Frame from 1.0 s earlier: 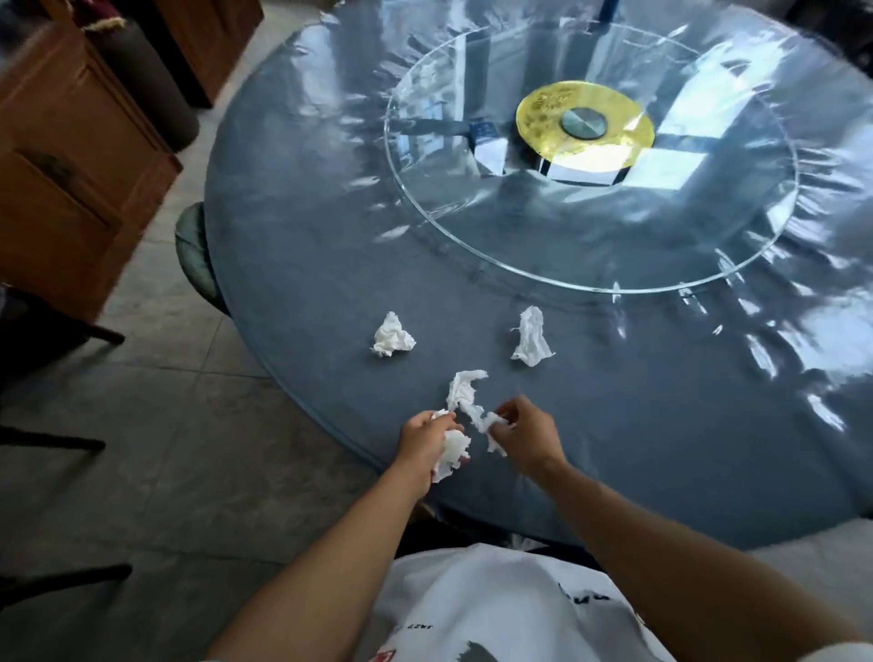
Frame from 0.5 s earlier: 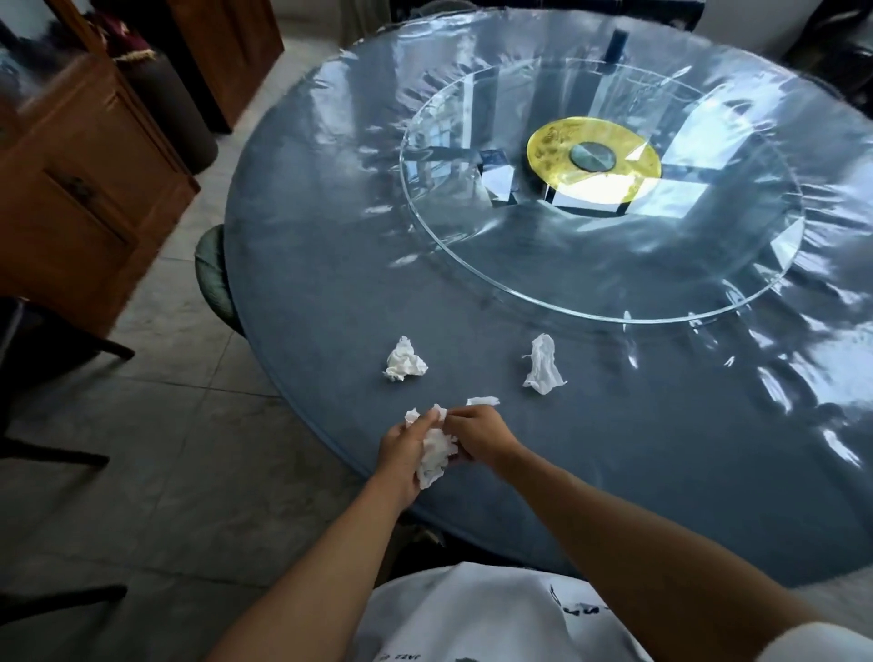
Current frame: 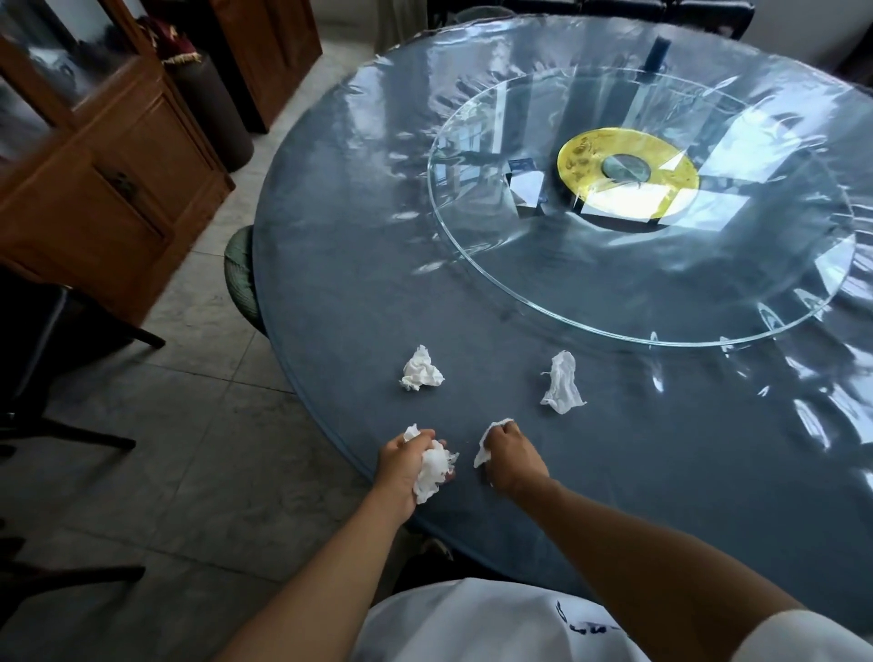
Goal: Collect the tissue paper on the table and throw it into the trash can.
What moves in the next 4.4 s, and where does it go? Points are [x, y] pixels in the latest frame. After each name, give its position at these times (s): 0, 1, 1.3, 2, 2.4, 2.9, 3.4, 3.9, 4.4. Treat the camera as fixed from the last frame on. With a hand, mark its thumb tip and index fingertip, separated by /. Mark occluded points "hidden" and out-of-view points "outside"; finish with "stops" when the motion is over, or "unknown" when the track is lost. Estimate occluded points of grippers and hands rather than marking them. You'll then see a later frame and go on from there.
wad of white tissue paper: [432, 467] [467, 452] [466, 445] [366, 398] [343, 399] [359, 437] [352, 613] outside outside
crumpled white tissue ball: [420, 370] [420, 370] [420, 370] [420, 370] [420, 387] [364, 402] hidden hidden hidden
left hand: [436, 442]/[436, 442] [467, 435]/[467, 423] [463, 422]/[462, 413] [367, 381]/[385, 373] [343, 384]/[356, 378] [355, 425]/[373, 414] [348, 595]/[356, 577] outside outside
right hand: [489, 464]/[492, 446] [563, 398]/[568, 379] [546, 407]/[553, 415] [397, 374]/[388, 379] [413, 391]/[422, 387] [371, 422]/[370, 419] [360, 568]/[356, 532] outside outside

